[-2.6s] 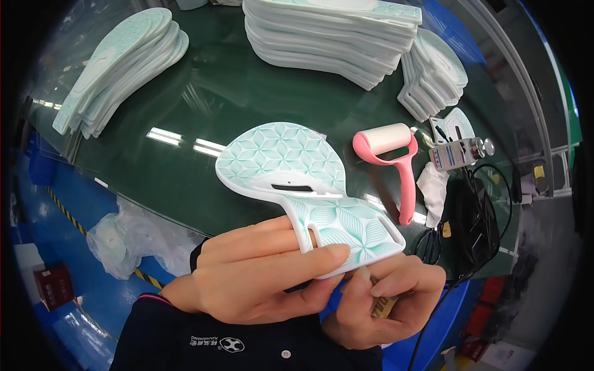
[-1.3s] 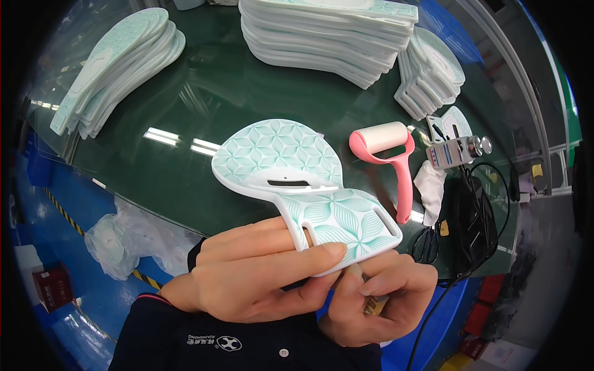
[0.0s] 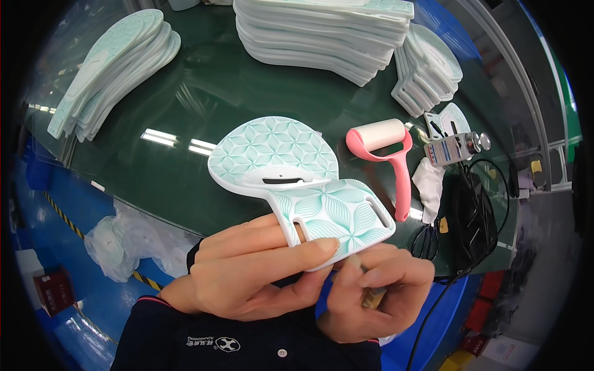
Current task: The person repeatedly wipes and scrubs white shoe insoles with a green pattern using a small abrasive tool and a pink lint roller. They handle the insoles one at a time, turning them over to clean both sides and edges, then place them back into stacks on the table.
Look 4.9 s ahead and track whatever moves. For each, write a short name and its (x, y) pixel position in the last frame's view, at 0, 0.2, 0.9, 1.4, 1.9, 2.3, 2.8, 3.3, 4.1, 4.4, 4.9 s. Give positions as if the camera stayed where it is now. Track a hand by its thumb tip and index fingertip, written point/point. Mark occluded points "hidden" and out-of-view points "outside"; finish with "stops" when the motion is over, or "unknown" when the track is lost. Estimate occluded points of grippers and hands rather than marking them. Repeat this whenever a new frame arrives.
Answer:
white plastic insole-shaped piece with green pattern: (299, 188) (299, 189) (302, 188) (302, 187) (302, 186) (301, 189) (289, 186) (265, 200) (279, 214) (282, 215) (291, 208)
small piece of sandpaper: (371, 296) (367, 297) (363, 300) (363, 299) (365, 298) (370, 295) (420, 284) (386, 321) (385, 331) (386, 328) (407, 301)
left hand: (306, 262)/(329, 242) (310, 261)/(331, 243) (319, 261)/(334, 241) (321, 262)/(336, 241) (310, 258)/(333, 240) (311, 256)/(332, 238) (290, 260)/(296, 227) (273, 298)/(273, 253) (291, 316)/(291, 281) (291, 315)/(291, 282) (305, 293)/(324, 267)
right hand: (325, 267)/(364, 272) (330, 266)/(365, 271) (318, 270)/(356, 275) (318, 269)/(354, 276) (322, 262)/(359, 270) (323, 266)/(359, 269) (406, 246)/(430, 260) (379, 301)/(404, 306) (372, 315)/(401, 312) (364, 307)/(398, 309) (367, 258)/(413, 274)

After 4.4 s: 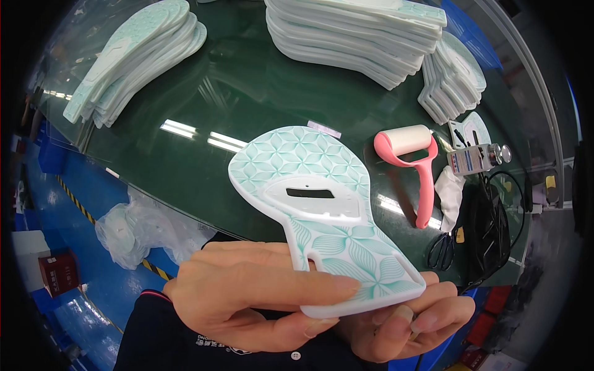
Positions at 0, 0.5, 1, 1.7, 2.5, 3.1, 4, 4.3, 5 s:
white plastic insole-shaped piece with green pattern: (319, 214) (327, 208) (321, 210) (374, 208) (406, 249) (394, 226) (348, 147) (362, 171) (361, 184)
small piece of sandpaper: (412, 333) (431, 307) hidden hidden hidden hidden (439, 220) (444, 222) (424, 303)
left hand: (320, 318)/(325, 284) (333, 296)/(359, 270) (319, 308)/(345, 271) (324, 302)/(352, 278) (346, 330)/(365, 338) (337, 309)/(311, 273) (310, 203)/(309, 166) (343, 243)/(369, 214) (347, 276)/(379, 241)
right hand: (394, 312)/(423, 314) (394, 262)/(439, 280) (470, 221)/(478, 205) (482, 255)/(453, 178) (550, 276)/(446, 201) (462, 291)/(472, 213) (437, 227)/(449, 224) (446, 227)/(451, 224) (430, 305)/(424, 276)

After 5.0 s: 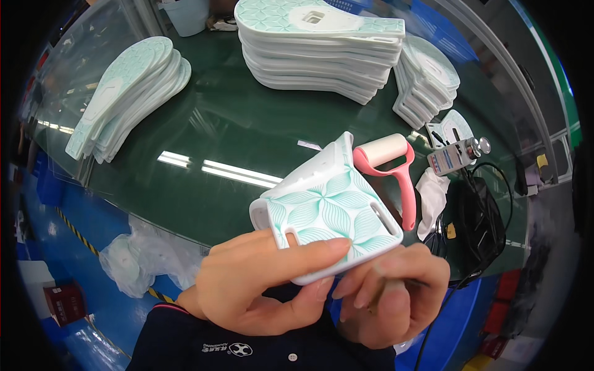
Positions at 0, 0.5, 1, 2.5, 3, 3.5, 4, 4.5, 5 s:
white plastic insole-shaped piece with green pattern: (323, 199) (326, 209) (327, 212) (328, 218) (274, 184) (305, 192) (322, 237) (327, 240) (321, 232)
small piece of sandpaper: (388, 292) (394, 313) (389, 317) (344, 314) (429, 279) (432, 184) (426, 259) (409, 324) (395, 324)
left hand: (323, 276)/(338, 243) (330, 286)/(344, 252) (327, 283)/(347, 256) (327, 283)/(351, 263) (315, 247)/(254, 184) (329, 269)/(377, 251) (332, 289)/(333, 276) (342, 300)/(353, 291) (343, 291)/(354, 285)
right hand: (394, 294)/(385, 269) (343, 314)/(390, 289) (335, 317)/(379, 300) (354, 293)/(387, 294) (407, 257)/(427, 259) (427, 188)/(448, 179) (451, 205)/(472, 189) (375, 316)/(412, 304) (360, 302)/(402, 304)

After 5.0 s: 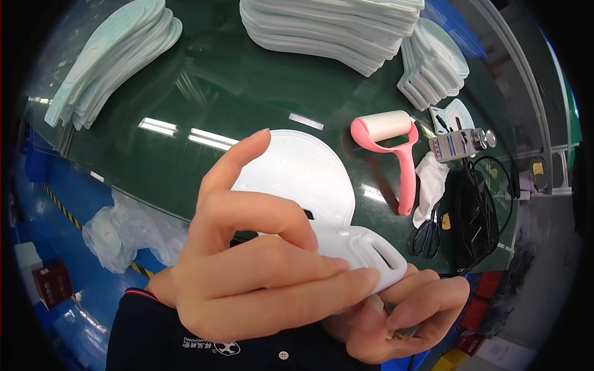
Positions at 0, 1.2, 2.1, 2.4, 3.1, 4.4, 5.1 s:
white plastic insole-shaped piece with green pattern: (316, 211) (310, 203) (304, 201) (304, 200) (309, 200) (311, 203) (316, 209)
small piece of sandpaper: (397, 329) (386, 324) (396, 313) (390, 314) (401, 302) (404, 310) (404, 324)
left hand: (338, 287)/(355, 282) (337, 279)/(358, 270) (328, 278)/(349, 266) (329, 280)/(345, 263) (338, 275)/(350, 258) (341, 276)/(355, 265) (338, 288)/(349, 276)
right hand: (358, 301)/(406, 304) (323, 318)/(374, 303) (328, 299)/(377, 292) (322, 296)/(371, 292) (339, 282)/(384, 279) (343, 290)/(390, 289) (355, 312)/(402, 305)

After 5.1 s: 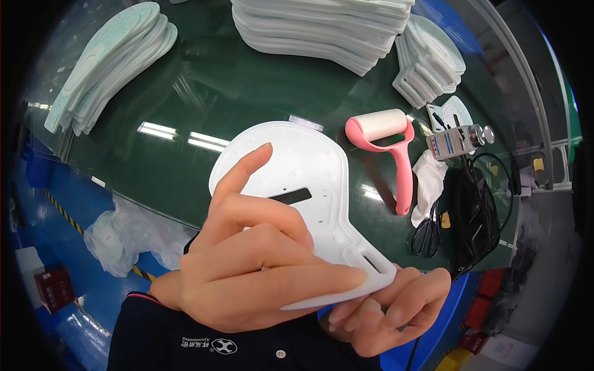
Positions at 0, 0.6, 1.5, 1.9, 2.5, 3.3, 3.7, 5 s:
white plastic insole-shaped piece with green pattern: (306, 209) (304, 219) (299, 214) (299, 212) (299, 212) (305, 211) (303, 212) (285, 187)
left hand: (330, 288)/(339, 276) (338, 297)/(349, 290) (341, 294)/(350, 284) (341, 286)/(355, 282) (347, 281)/(362, 276) (342, 289)/(351, 284) (334, 285)/(345, 281) (316, 245)/(329, 233)
right hand: (346, 312)/(395, 306) (358, 323)/(395, 319) (353, 301)/(393, 299) (342, 299)/(394, 302) (339, 299)/(392, 305) (357, 305)/(397, 305) (343, 301)/(388, 314) unknown

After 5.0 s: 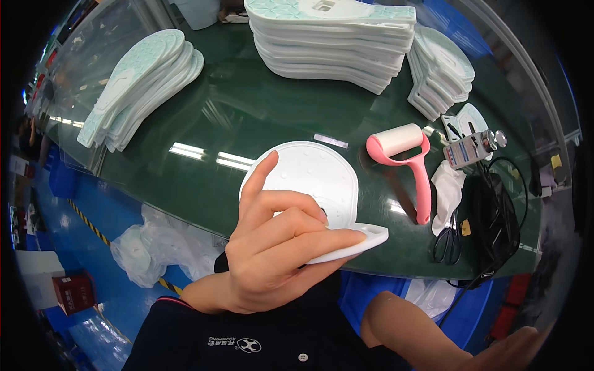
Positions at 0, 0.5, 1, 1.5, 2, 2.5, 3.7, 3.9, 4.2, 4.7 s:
white plastic insole-shaped piece with green pattern: (314, 199) (326, 201) (322, 196) (321, 207) (322, 205) (328, 218) (324, 206) (322, 209) (323, 213) (323, 215)
small piece of sandpaper: hidden hidden hidden (458, 201) (434, 161) (434, 161) (432, 169) (472, 173) (443, 273) (412, 301)
left hand: (342, 250)/(353, 237) (336, 242)/(349, 227) (335, 238)/(342, 227) (343, 260)/(344, 252) (347, 261)/(344, 243) (346, 272)/(338, 236) (332, 250)/(328, 240) (335, 264)/(334, 252) (337, 268)/(338, 260) (345, 275)/(346, 267)

